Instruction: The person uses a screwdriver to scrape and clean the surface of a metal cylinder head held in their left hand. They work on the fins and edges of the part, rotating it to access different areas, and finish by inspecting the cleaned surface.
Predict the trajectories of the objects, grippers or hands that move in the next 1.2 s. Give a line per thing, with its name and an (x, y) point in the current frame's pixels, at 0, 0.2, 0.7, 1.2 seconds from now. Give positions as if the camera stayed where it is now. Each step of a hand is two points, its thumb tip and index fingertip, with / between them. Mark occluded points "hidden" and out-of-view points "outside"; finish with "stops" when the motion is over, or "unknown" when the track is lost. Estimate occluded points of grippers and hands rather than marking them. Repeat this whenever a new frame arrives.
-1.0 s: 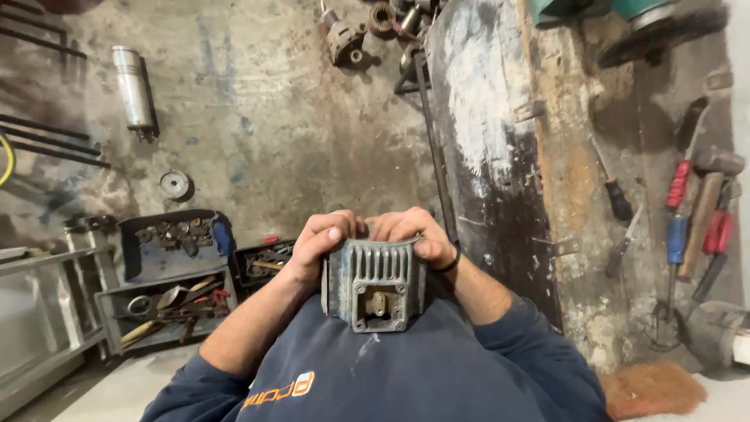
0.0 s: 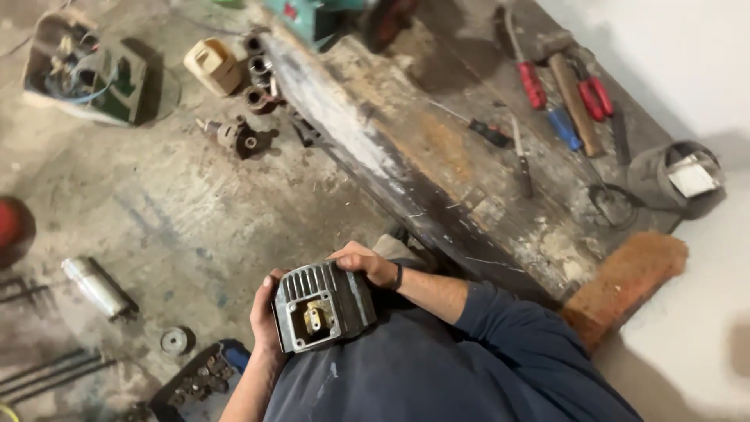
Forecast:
finned grey metal motor housing: (322, 305) (321, 286) (333, 312) (326, 326)
left hand: (265, 285)/(287, 289) (260, 282)/(289, 258) (317, 316)/(314, 264) (329, 389)/(280, 306)
right hand: (343, 263)/(323, 276) (352, 257)/(336, 265) (359, 333)/(348, 309) (368, 268)/(331, 258)

